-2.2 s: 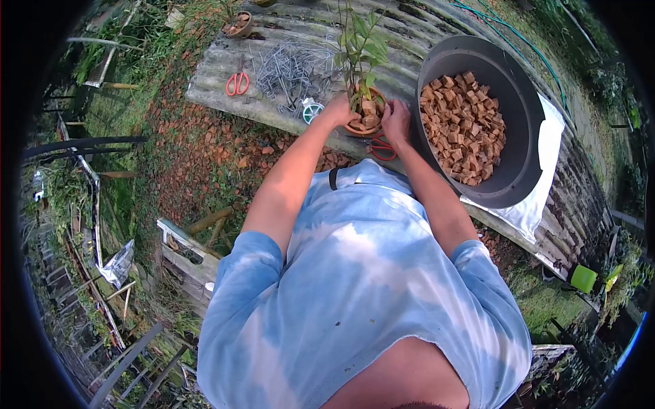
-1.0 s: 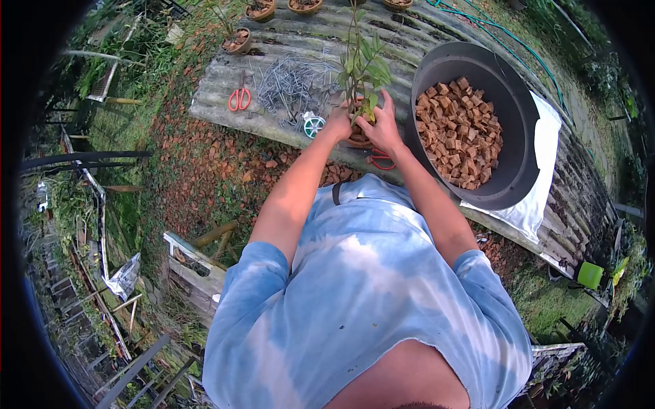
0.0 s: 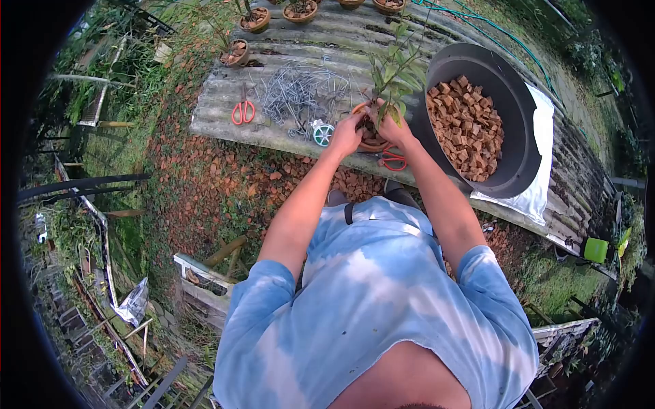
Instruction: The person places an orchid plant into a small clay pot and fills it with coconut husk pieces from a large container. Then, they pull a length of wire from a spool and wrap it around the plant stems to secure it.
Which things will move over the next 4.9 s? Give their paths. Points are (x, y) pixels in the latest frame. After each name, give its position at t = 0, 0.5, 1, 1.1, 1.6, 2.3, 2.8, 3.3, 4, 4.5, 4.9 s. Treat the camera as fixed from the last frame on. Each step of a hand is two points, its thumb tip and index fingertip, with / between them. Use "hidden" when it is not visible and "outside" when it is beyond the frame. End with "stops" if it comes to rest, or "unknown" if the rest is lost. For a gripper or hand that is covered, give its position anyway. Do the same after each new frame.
orchid plant: (390, 82) (380, 76) (374, 76) (375, 73) (375, 75) (372, 72) (380, 71) (394, 80) (395, 87) stops
handful of coconut husk pieces: hidden hidden hidden hidden hidden (426, 130) (451, 112) (455, 109) (359, 124) (363, 129) (367, 127)
left hand: (363, 131)/(362, 113) (377, 125)/(369, 101) (379, 126)/(365, 105) (379, 125)/(362, 105) (387, 125)/(366, 102) (387, 124)/(369, 102) (383, 125)/(368, 106) (375, 123)/(367, 103) (370, 113)/(369, 102) stops
right hand: (367, 109)/(371, 107) (364, 119)/(362, 106) (428, 107)/(419, 112) (448, 92)/(442, 92) (423, 144)/(417, 116) (424, 135)/(418, 125) (444, 116)/(448, 107) (445, 110)/(449, 100) (346, 137)/(353, 118) (349, 137)/(355, 119) (352, 134)/(356, 117)

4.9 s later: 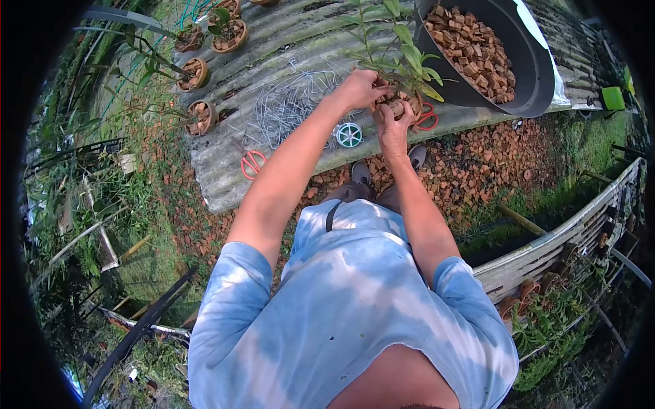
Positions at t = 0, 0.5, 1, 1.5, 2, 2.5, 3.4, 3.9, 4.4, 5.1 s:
orchid plant: (400, 57) (404, 56) (399, 56) (406, 57) (408, 58) (409, 55) (412, 61) (417, 64) (415, 60) (409, 60)
handful of coconut husk pieces: (394, 108) (388, 110) (403, 122) (377, 121) (380, 109) (381, 107) (386, 109) (391, 110) (404, 121) (396, 116)
small coconut husk chunk: hidden hidden hidden hidden hidden hidden (368, 120) (374, 134) stops
right hand: (383, 122)/(379, 105) (381, 125)/(375, 111) (398, 125)/(407, 106) (366, 135)/(362, 123) (367, 119)/(362, 111) (376, 121)/(366, 112) (379, 118)/(374, 106) (384, 119)/(384, 105) (404, 128)/(414, 120) (395, 121)/(400, 118)

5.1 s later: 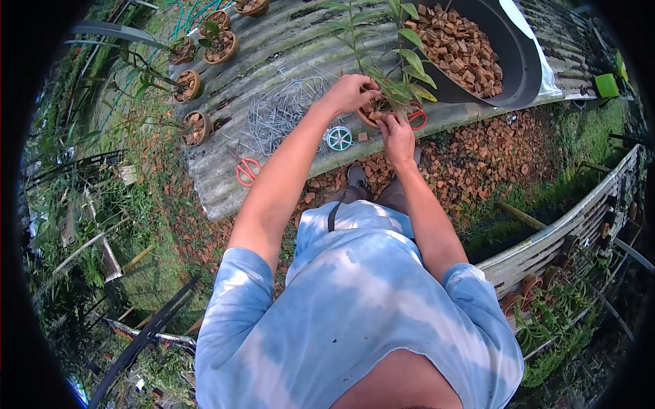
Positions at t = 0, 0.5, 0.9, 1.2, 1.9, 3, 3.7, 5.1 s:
small coconut husk chunk: (362, 136) (362, 136) (362, 136) (362, 136) (362, 136) (362, 136) (357, 131) (358, 97)
left hand: (377, 92)/(376, 89) (378, 93)/(376, 89) (379, 93)/(376, 89) (376, 94)/(373, 89) (378, 94)/(375, 92) (374, 109)/(374, 96) (365, 137)/(362, 132) (364, 99)/(362, 92)
right hand: (381, 121)/(385, 118) (384, 123)/(389, 115) (377, 133)/(381, 115) (380, 123)/(381, 110) (377, 123)/(380, 109) (369, 91)/(371, 89) (375, 90)/(379, 90) (382, 90)/(384, 90)

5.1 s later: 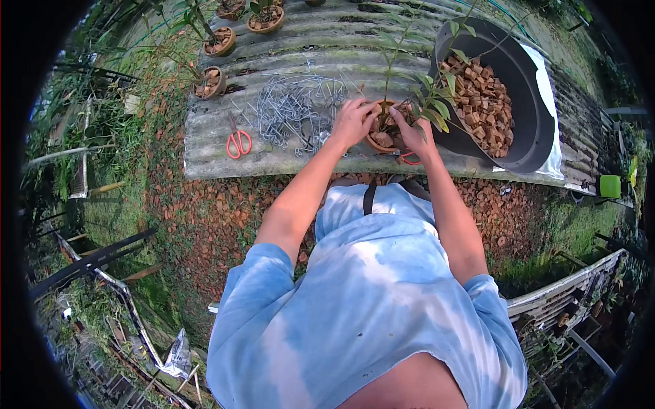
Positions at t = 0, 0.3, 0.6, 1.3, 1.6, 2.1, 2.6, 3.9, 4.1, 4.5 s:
orchid plant: (420, 88) (420, 88) (422, 88) (412, 87) (409, 90) (410, 89) (407, 93) (407, 86) (405, 83) (403, 98)
left hand: (373, 115)/(374, 108) (374, 129)/(379, 122) (372, 129)/(375, 112) (379, 136)/(365, 118) (383, 142)/(372, 135) (384, 141)/(376, 136) (380, 139)/(379, 133) (381, 141)/(380, 133) (380, 142)/(379, 133) (376, 145)/(371, 139)
right hand: (393, 112)/(396, 113) (390, 113)/(392, 109) (389, 129)/(396, 110) (403, 145)/(409, 122) (401, 144)/(409, 124) (400, 142)/(413, 128) (401, 140)/(410, 123) (406, 144)/(404, 137) (405, 147)/(409, 135) (396, 164)/(411, 163)

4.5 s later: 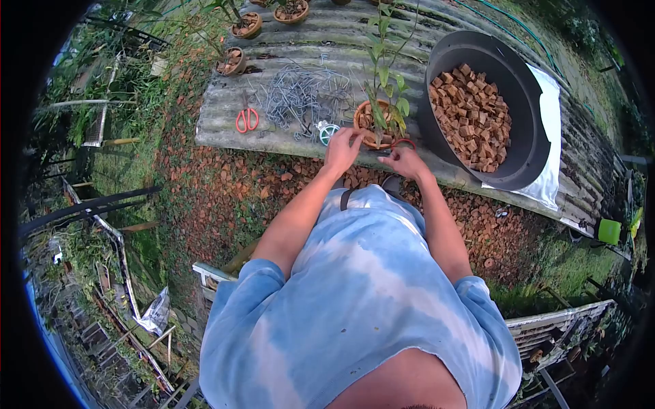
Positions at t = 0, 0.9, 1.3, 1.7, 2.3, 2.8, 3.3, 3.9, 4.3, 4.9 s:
bent metal wire: hidden (320, 135) (318, 116) (308, 111) (307, 111) (306, 102) (290, 83) (255, 121) (266, 135) (316, 145)
left hand: (362, 138)/(358, 133) (273, 184)/(275, 182) (268, 173)/(270, 172) (279, 144)/(278, 139) (282, 99)/(273, 85) (268, 108)/(262, 105) (269, 111)/(265, 112) (248, 131)/(255, 126) (266, 154)/(263, 142) (312, 160)/(309, 150)
right hand: (379, 159)/(394, 161) (313, 143)/(320, 144) (315, 133)/(316, 134) (308, 132)/(310, 134) (318, 125)/(318, 128) (312, 100)/(315, 99) (297, 82)/(303, 77) (256, 102)/(254, 105) (270, 117)/(267, 120) (328, 133)/(323, 136)

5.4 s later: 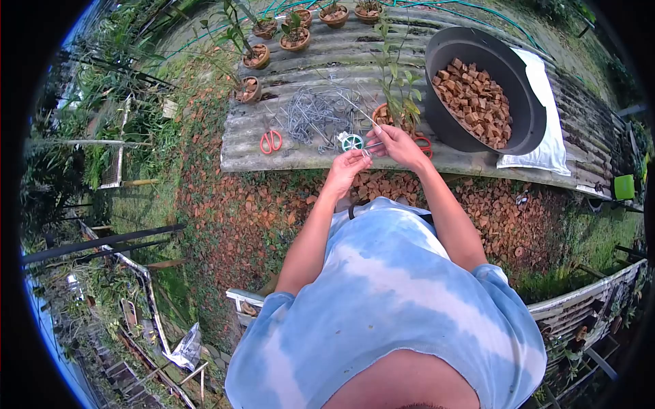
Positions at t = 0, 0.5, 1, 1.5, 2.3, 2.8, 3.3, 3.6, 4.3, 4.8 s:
bent metal wire: (366, 120) (358, 135) (333, 126) (332, 157) (368, 155) (392, 145) (393, 134) stops
left hand: (367, 158)/(368, 153) (356, 159)/(355, 150) (347, 161)/(348, 151) (355, 164)/(351, 158) (379, 158)/(375, 153) (395, 151)/(388, 144) (394, 142)/(388, 135) stops
right hand: (376, 129)/(369, 138) (362, 129)/(357, 136) (344, 130)/(337, 131) (375, 165)/(377, 156) (395, 158)/(399, 149) (402, 148)/(403, 138) (402, 142)/(404, 135) (407, 140)/(410, 133) (406, 135)/(419, 127) (392, 135)/(413, 123)

